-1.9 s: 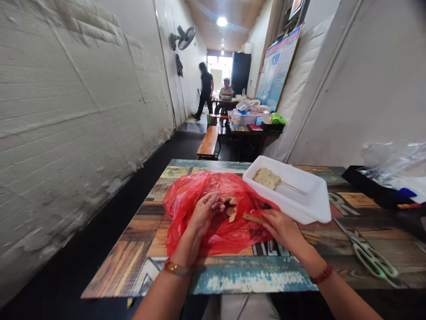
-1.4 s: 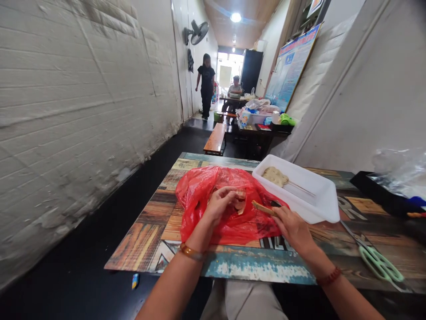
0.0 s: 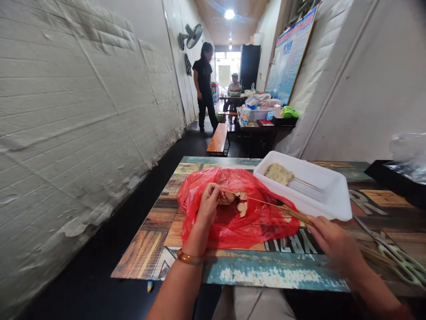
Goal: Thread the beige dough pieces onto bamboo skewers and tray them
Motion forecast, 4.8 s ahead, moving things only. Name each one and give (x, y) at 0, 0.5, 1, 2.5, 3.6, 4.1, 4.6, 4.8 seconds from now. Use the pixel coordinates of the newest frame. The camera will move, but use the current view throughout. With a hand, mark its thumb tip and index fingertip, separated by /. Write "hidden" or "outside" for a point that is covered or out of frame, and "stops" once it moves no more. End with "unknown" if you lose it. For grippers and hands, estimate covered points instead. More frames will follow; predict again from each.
single bamboo skewer: (256, 200) (262, 194) (285, 194) (248, 216) (251, 217) (252, 214) (258, 216) (260, 216)
bundle of bamboo skewers: (326, 230) (308, 233) (318, 237) stops
left hand: (221, 187)/(221, 193) (227, 190)/(225, 194) (241, 200)/(239, 204) (212, 223)/(209, 224) (213, 217)/(207, 210) unknown
right hand: (307, 228)/(301, 220) (287, 227)/(281, 220) unknown

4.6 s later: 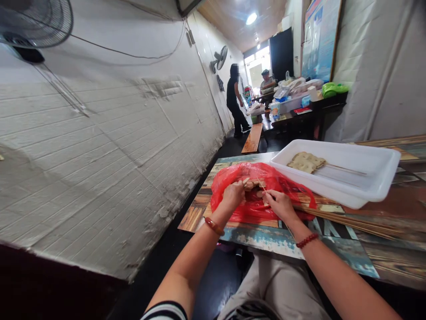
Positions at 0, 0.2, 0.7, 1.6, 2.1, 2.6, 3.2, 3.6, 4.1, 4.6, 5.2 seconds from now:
single bamboo skewer: (270, 196) (271, 196) (273, 198) (268, 189) (266, 197) (267, 197) (262, 202) (262, 204) stops
large oval beige dough slice: hidden hidden (246, 198) (246, 182) (252, 185) (254, 187) (242, 180) stops
left hand: (245, 191)/(243, 189) (250, 194)/(250, 189) (242, 192)/(244, 192) (244, 182)/(242, 185) (246, 183)/(248, 183) (250, 186)/(254, 186) (240, 179)/(242, 179) (241, 180)/(243, 180) (240, 180)/(241, 179) (243, 182)/(243, 179) (244, 182)/(244, 180)
right hand: (266, 194)/(261, 196) (267, 193)/(262, 194) (267, 191)/(263, 185) (260, 180)/(259, 184) (257, 183)/(256, 184) (258, 182)/(258, 185) (252, 194)/(247, 193) (252, 195)/(247, 193) (253, 195)/(248, 192) stops

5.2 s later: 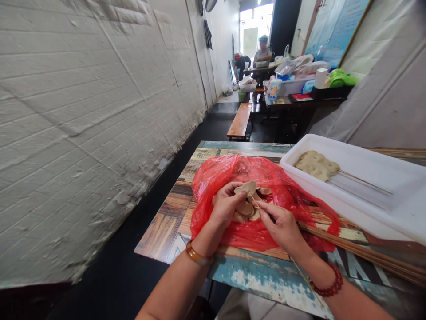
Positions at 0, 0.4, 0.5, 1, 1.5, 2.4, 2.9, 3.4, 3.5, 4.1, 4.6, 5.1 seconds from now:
single bamboo skewer: (277, 233) (275, 233) (275, 235) (275, 238) (274, 235) (276, 236) (276, 237) (273, 237) (273, 235) (275, 238) (284, 233) (292, 229)
large oval beige dough slice: (247, 188) (245, 190) (246, 190) (243, 194) (244, 197) (249, 195) (252, 197) (252, 195) (247, 194) (253, 198) (261, 196) (271, 190)
left hand: (248, 193)/(245, 187) (244, 191)/(245, 193) (243, 192)/(244, 194) (242, 194)/(242, 200) (241, 197)/(243, 200) (243, 196)/(248, 197) (247, 200)/(247, 207) (247, 195)/(250, 199) (245, 193)/(248, 198) (251, 197)/(251, 206) (247, 192)/(251, 195) (252, 202)/(254, 199)
right hand: (262, 210)/(252, 202) (259, 212)/(252, 207) (259, 212)/(252, 207) (259, 215)/(251, 209) (260, 217)/(251, 211) (259, 214)/(252, 208) (259, 213)/(253, 210) (256, 212)/(253, 213) (255, 213)/(252, 214) (258, 212)/(254, 216) (266, 205)/(263, 210) (274, 199)/(270, 204)

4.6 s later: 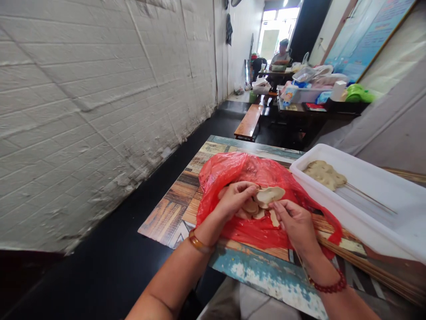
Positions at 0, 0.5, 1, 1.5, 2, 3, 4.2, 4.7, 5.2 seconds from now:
single bamboo skewer: (289, 233) (299, 230) (291, 228) (296, 226) (283, 232) (278, 232) stops
large oval beige dough slice: (270, 195) (281, 190) (271, 192) (278, 190) (265, 201) (260, 202) stops
small beige dough slice: hidden hidden hidden (257, 191) (250, 181) (248, 181) (251, 181) (252, 185) (255, 186)
left hand: (259, 189)/(260, 193) (258, 199)/(260, 198) (266, 199)/(268, 195) (258, 190)/(255, 191) (252, 183)/(250, 179) (249, 184)/(249, 179) (252, 184)/(252, 181) (251, 184)/(250, 187) (253, 187)/(252, 188)
right hand: (274, 204)/(270, 209) (284, 199)/(278, 204) (276, 199)/(269, 206) (284, 199)/(277, 206) (271, 210)/(266, 215) (266, 212)/(262, 218) stops

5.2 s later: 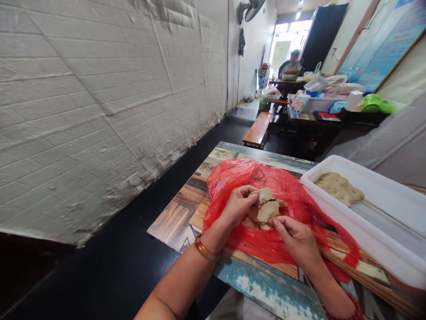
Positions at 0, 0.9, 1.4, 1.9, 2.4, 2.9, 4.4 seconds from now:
single bamboo skewer: (288, 244) (288, 242) (288, 242) (290, 244) (288, 242) (283, 241) (303, 242)
large oval beige dough slice: (268, 211) (270, 209) (269, 208) (271, 207) (266, 209) (266, 212) (278, 205)
right hand: (275, 221)/(270, 226) (276, 219)/(271, 225) (275, 219)/(271, 226) (276, 216)/(271, 222) (274, 218)/(269, 224) (278, 212)/(274, 210) (286, 214)/(280, 221)

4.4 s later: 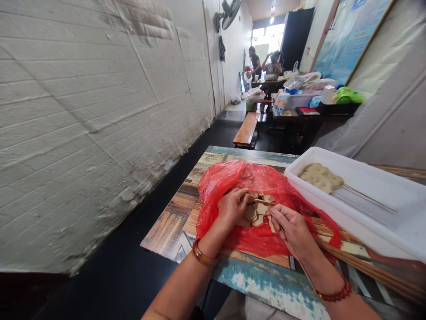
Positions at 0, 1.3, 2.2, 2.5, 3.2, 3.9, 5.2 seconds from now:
single bamboo skewer: (288, 233) (282, 238) (280, 238) (277, 237) stops
large oval beige dough slice: (264, 202) (261, 200) (250, 196) stops
small beige dough slice: (254, 199) (260, 196) (250, 193) stops
left hand: (250, 196)/(252, 191) (258, 202)/(253, 197) (248, 193)/(248, 196) (245, 192)/(244, 196) (245, 193)/(243, 199) (244, 193)/(245, 198) (245, 192)/(247, 196)
right hand: (270, 209)/(267, 216) (265, 211)/(259, 211) (264, 217)/(257, 209) stops

